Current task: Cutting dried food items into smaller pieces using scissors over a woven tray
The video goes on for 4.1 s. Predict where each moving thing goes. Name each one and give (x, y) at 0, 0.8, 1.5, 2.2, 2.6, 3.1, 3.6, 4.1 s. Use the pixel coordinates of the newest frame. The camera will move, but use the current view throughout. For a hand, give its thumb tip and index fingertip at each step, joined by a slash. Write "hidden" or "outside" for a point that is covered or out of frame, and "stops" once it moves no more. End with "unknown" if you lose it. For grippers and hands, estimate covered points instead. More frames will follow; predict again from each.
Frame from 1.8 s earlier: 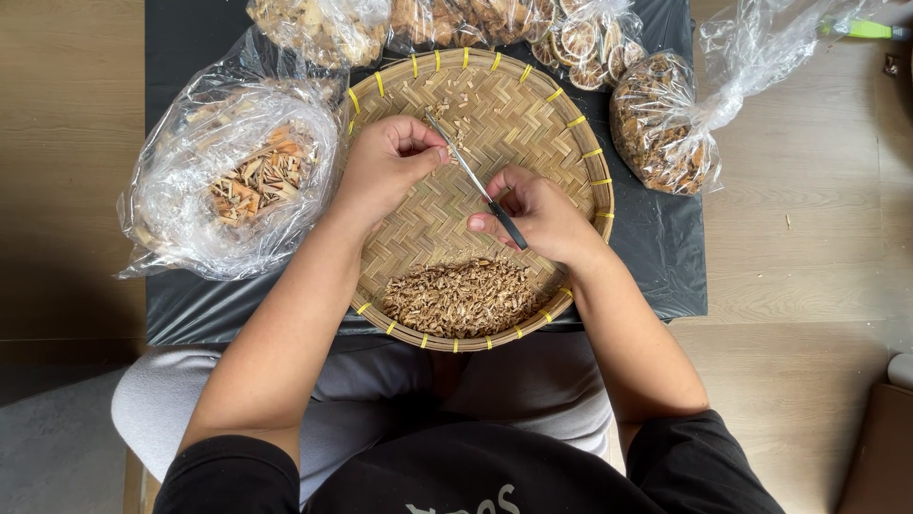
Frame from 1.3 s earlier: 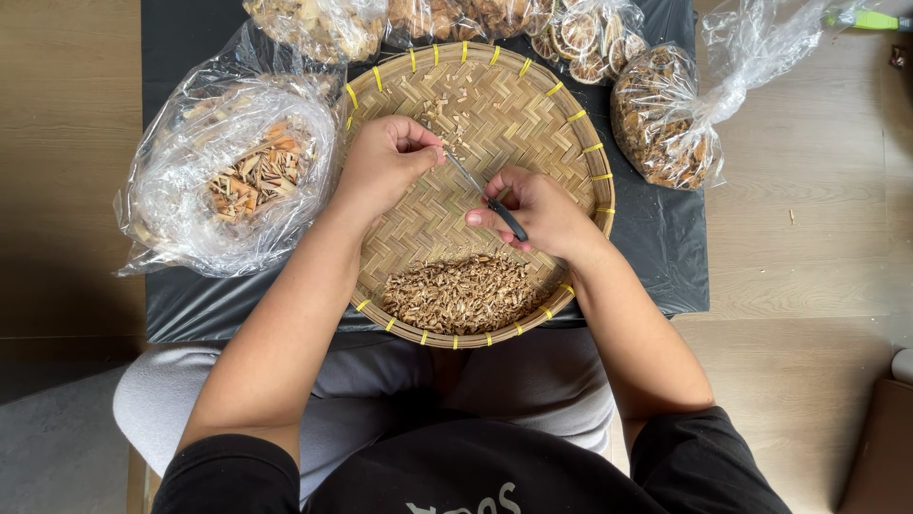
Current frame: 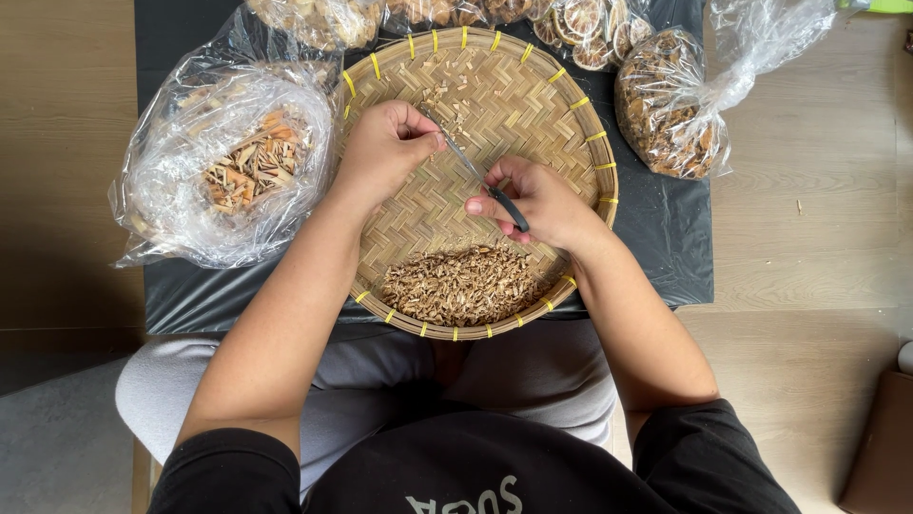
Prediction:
black-handled scissors: (479, 176) (485, 169) (491, 152) (485, 155) (484, 157) (484, 159) (479, 166) (480, 165)
small dried root sliver: (442, 134) (445, 134) (442, 130) (438, 125) (431, 125) (432, 117) (438, 119) (444, 124)
left hand: (439, 139)/(440, 128) (439, 140)/(443, 130) (409, 138)/(438, 103) (440, 125)/(429, 116) (427, 123)/(433, 111) (432, 118)/(427, 107) (436, 120)/(427, 109) (442, 127)/(435, 118)
right hand: (466, 212)/(481, 203) (470, 204)/(486, 191) (472, 190)/(505, 168) (470, 195)/(500, 171) (469, 196)/(500, 171) (469, 202)/(501, 170) (464, 213)/(499, 177) (466, 207)/(498, 184)

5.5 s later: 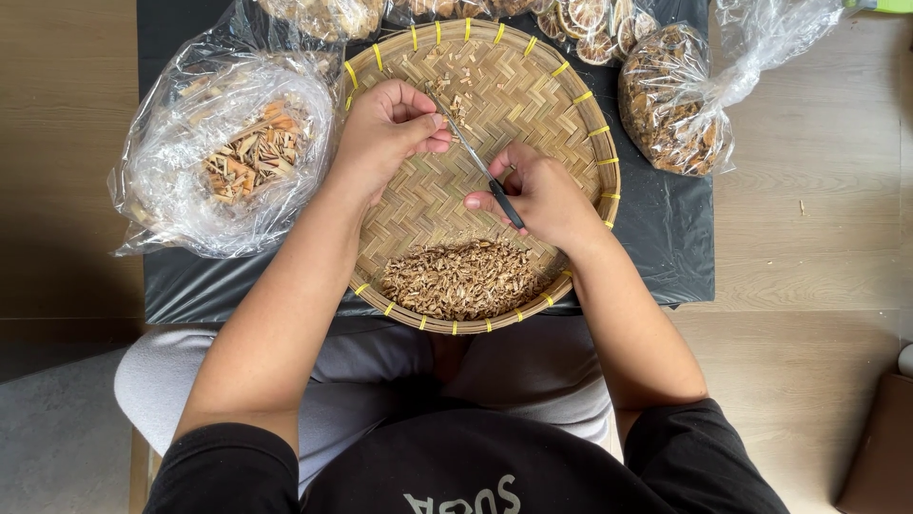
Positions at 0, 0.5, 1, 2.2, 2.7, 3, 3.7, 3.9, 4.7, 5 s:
black-handled scissors: (481, 163) (480, 163) (480, 167) (494, 137) (487, 148) (464, 135) (476, 138) stops
flat pale dried root slice: hidden hidden hidden hidden hidden hidden hidden hidden (200, 166) (240, 164)
left hand: (442, 121)/(435, 112) (441, 119)/(432, 107) (440, 122)/(430, 114) (434, 125)/(446, 115) (450, 144)/(467, 109) (275, 152)/(261, 144) (256, 192)/(237, 167) (246, 195)/(233, 160) (196, 175)/(192, 151) (238, 174)/(227, 146)
right hand: (464, 202)/(495, 183) (465, 206)/(494, 183) (465, 207)/(495, 185) (479, 178)/(507, 152) (478, 182)/(503, 147) (472, 189)/(502, 148) (480, 183)/(504, 147) stops

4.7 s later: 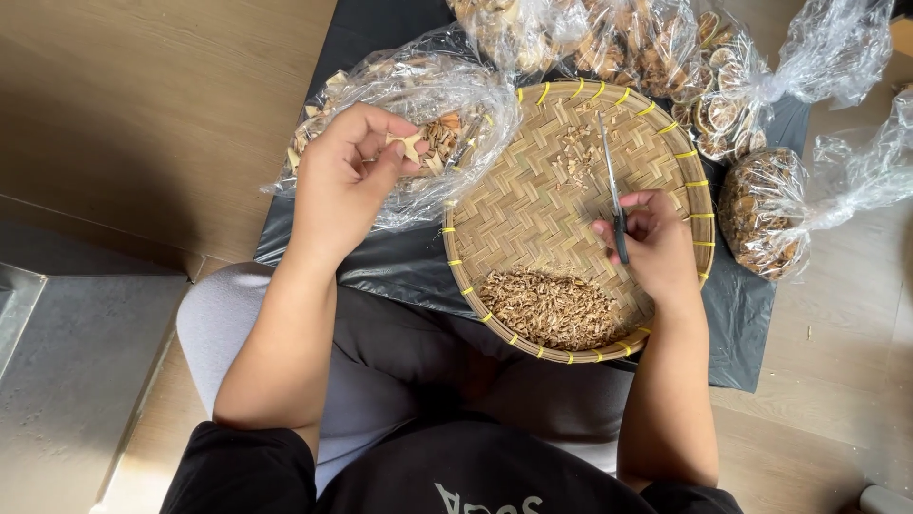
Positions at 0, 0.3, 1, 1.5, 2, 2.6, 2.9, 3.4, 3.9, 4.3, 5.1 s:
black-handled scissors: (612, 187) (610, 190) (639, 200) (615, 222) (612, 225) (612, 226) (610, 226) (624, 219) (629, 209) (633, 208) (615, 210)
flat pale dried root slice: (407, 144) (447, 154) (615, 151) (590, 158) (593, 176) (590, 178) (589, 178) (586, 165) (595, 161) (593, 144) (589, 176)
left hand: (397, 151)/(409, 130) (440, 161)/(444, 136) (604, 155)/(628, 146) (587, 163)/(601, 145) (591, 183)/(607, 160) (590, 183)/(603, 163) (588, 183)/(600, 164) (587, 162)/(593, 144) (590, 158)/(590, 145) (588, 150)/(607, 122) (586, 177)/(591, 168)
right hand: (593, 229)/(622, 206) (594, 229)/(619, 207) (615, 231)/(639, 213) (604, 259)/(623, 242) (607, 262)/(623, 245) (607, 265)/(622, 250) (605, 263)/(622, 252) (613, 264)/(630, 241) (608, 248)/(632, 227) (607, 245)/(631, 221) (592, 242)/(618, 230)

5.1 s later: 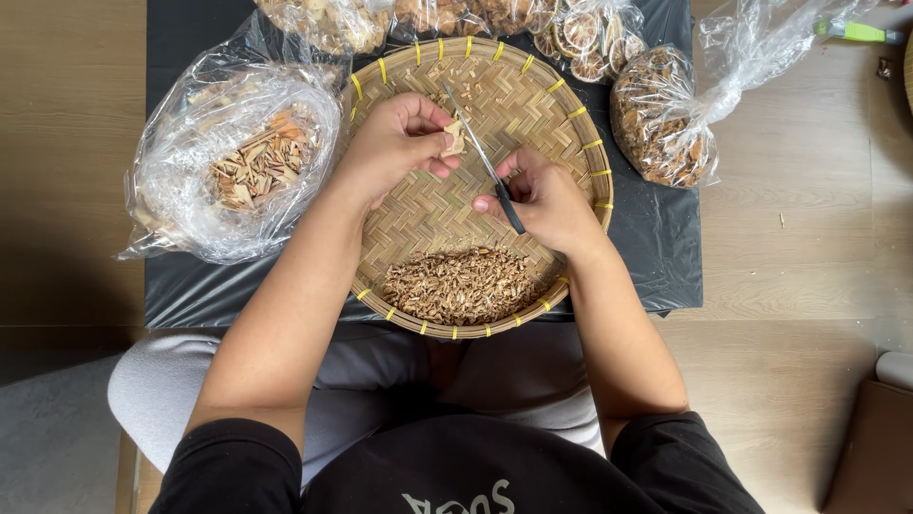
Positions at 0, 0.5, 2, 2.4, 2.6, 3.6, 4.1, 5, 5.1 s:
flat pale dried root slice: (452, 138) (448, 131) (448, 132) (447, 134) (449, 131) (447, 135) (443, 121) stops
left hand: (450, 141)/(450, 130) (448, 137)/(447, 126) (450, 138)/(447, 128) (450, 140)/(448, 128) (449, 141)/(443, 127) (447, 144)/(442, 133) (438, 129)/(440, 119) (441, 117)/(438, 108) (443, 121)/(442, 113)

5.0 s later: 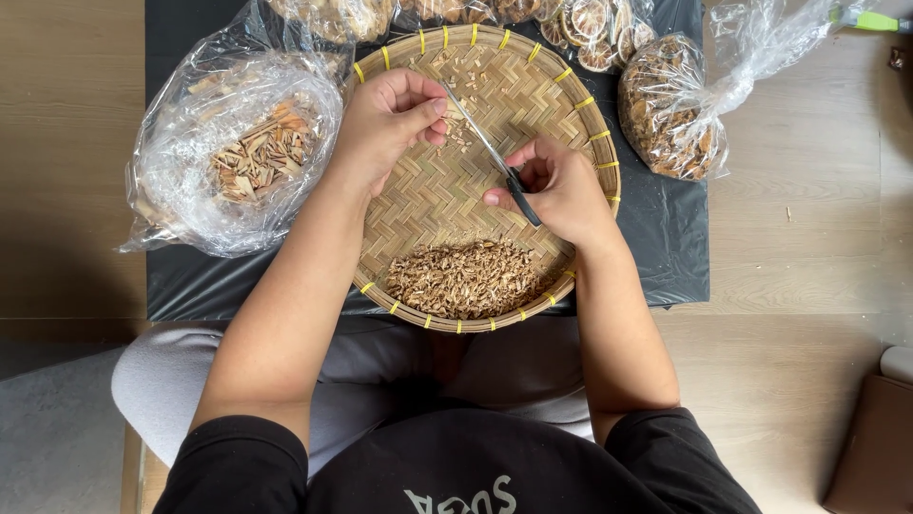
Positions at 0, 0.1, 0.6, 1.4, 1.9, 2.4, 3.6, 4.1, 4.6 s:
left hand: (445, 108)/(443, 99) (447, 112)/(447, 103) (448, 114)/(448, 106) (447, 111)/(438, 98) (450, 119)/(448, 108) (449, 122)/(449, 108) (457, 123)/(455, 122) (462, 134)/(460, 134) (453, 130)/(453, 132)

